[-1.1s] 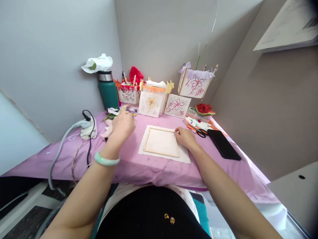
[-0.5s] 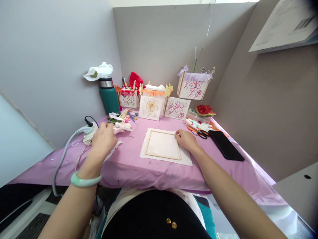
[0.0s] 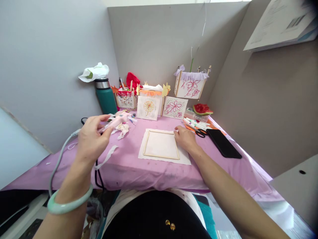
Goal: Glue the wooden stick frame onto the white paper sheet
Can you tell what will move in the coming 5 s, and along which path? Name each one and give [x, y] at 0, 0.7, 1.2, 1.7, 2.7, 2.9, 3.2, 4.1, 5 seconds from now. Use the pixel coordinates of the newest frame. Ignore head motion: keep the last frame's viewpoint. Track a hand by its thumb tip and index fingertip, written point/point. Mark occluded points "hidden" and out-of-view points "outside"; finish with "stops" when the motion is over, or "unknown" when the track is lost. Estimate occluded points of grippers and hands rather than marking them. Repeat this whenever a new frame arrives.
pink hot glue gun: [116, 121] [182, 118] [177, 126] [184, 131] [182, 131] [183, 130] [175, 125] [164, 130] [162, 129]
left hand: [112, 126]/[111, 117] [158, 113]/[160, 113] [150, 118]/[146, 123] [146, 121]/[145, 125] [144, 125]/[147, 125] [146, 126]/[150, 128] [146, 127]/[148, 129] [147, 134]/[146, 136] [147, 134]/[146, 137]
right hand: [176, 131]/[175, 129] [168, 125]/[166, 120] [168, 133]/[164, 131] [173, 136]/[168, 133] [172, 136]/[169, 132] [173, 135]/[170, 132] [168, 129]/[165, 129] [157, 133]/[156, 136] [156, 132]/[158, 139]

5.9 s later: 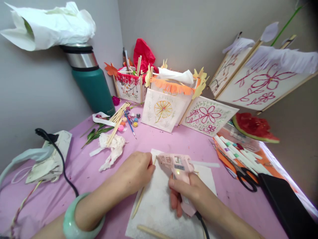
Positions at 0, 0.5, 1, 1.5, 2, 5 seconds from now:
pink hot glue gun: [179, 168] [178, 168] [179, 168] [180, 171] [191, 162] hidden
wooden stick: hidden hidden hidden hidden [165, 160] [164, 176]
left hand: [151, 164]/[149, 169] [151, 165]/[150, 170] [151, 165]/[149, 170] [151, 164]/[150, 170] [156, 161]/[149, 169] outside
right hand: [168, 181]/[171, 205] [167, 180]/[172, 207] [167, 181]/[173, 209] [167, 183]/[176, 215] [179, 165]/[168, 169] unknown

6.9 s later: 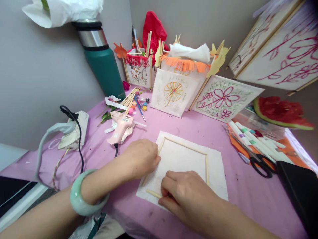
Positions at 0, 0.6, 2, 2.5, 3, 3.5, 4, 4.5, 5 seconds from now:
wooden stick: [157, 156] [159, 154] [157, 163] stops
wooden stick: [185, 146] [185, 146] [173, 142] [173, 143] [173, 144] [173, 144] [173, 144] [185, 147] [185, 147]
wooden stick: [156, 195] [156, 193] [173, 196] [173, 196] [173, 196] [173, 196] [173, 196] [158, 194] [157, 193]
left hand: [157, 155]/[152, 160] [157, 155]/[152, 161] [158, 154]/[158, 152] [158, 154]/[159, 149] [159, 155]/[161, 147] [159, 155]/[162, 149] [160, 155]/[163, 149] [151, 167]/[152, 164] [151, 169]/[153, 165]
right hand: [164, 196]/[168, 199] [164, 193]/[169, 199] [179, 142]/[177, 144] [180, 142]/[178, 145] [180, 142]/[178, 146] [180, 142]/[178, 146] [180, 144]/[178, 145] [167, 198]/[171, 203] [166, 194]/[169, 204]

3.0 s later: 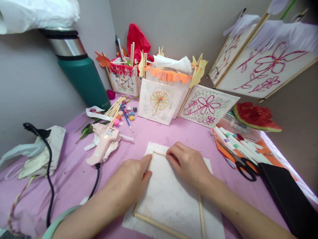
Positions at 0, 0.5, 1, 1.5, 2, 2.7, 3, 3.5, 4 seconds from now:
wooden stick: [147, 178] [147, 178] [145, 182] [145, 181] [146, 180] [138, 197] stops
wooden stick: [163, 155] [162, 155] [163, 155] [175, 158] stops
wooden stick: [162, 226] [162, 226] [162, 226] [147, 223] [146, 220] [169, 231] stops
left hand: [148, 171]/[150, 160] [148, 171]/[152, 163] [149, 171]/[152, 163] [139, 187]/[141, 183] [139, 189]/[142, 183] [139, 188]/[142, 178] [137, 185]/[141, 178] [137, 180]/[141, 175] [163, 174]/[163, 168]
right hand: [170, 154]/[168, 157] [169, 154]/[168, 157] [170, 157]/[168, 157] [158, 223]/[163, 229] [156, 220]/[161, 231] [199, 165]/[201, 169] [201, 165]/[201, 169] [205, 163]/[199, 163] [208, 169]/[211, 180]

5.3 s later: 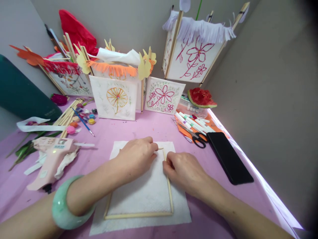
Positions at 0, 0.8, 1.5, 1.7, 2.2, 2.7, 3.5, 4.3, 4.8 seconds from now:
wooden stick: [158, 149] [158, 150] [157, 149] [156, 150] [156, 150] [156, 150] [156, 151] [142, 153] [142, 153]
wooden stick: [138, 215] [138, 215] [138, 215] [138, 215] [138, 215] [138, 215] [138, 215] [159, 216] [159, 215]
left hand: [154, 153]/[155, 155] [162, 158]/[160, 169] [152, 150]/[154, 151] [151, 148]/[154, 151] [151, 148]/[155, 150] [151, 148]/[156, 151] [151, 149]/[154, 150] [147, 216]/[151, 223] [145, 217]/[148, 227]

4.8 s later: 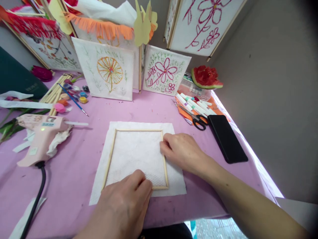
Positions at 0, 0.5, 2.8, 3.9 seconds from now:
pink hot glue gun: [43, 134] [43, 134] [115, 119] [133, 130]
wooden stick: [156, 188] [157, 188] [144, 188] [144, 188]
left hand: [143, 190]/[146, 198] [142, 194]/[148, 197] [122, 138]/[115, 151] [147, 137]/[134, 154]

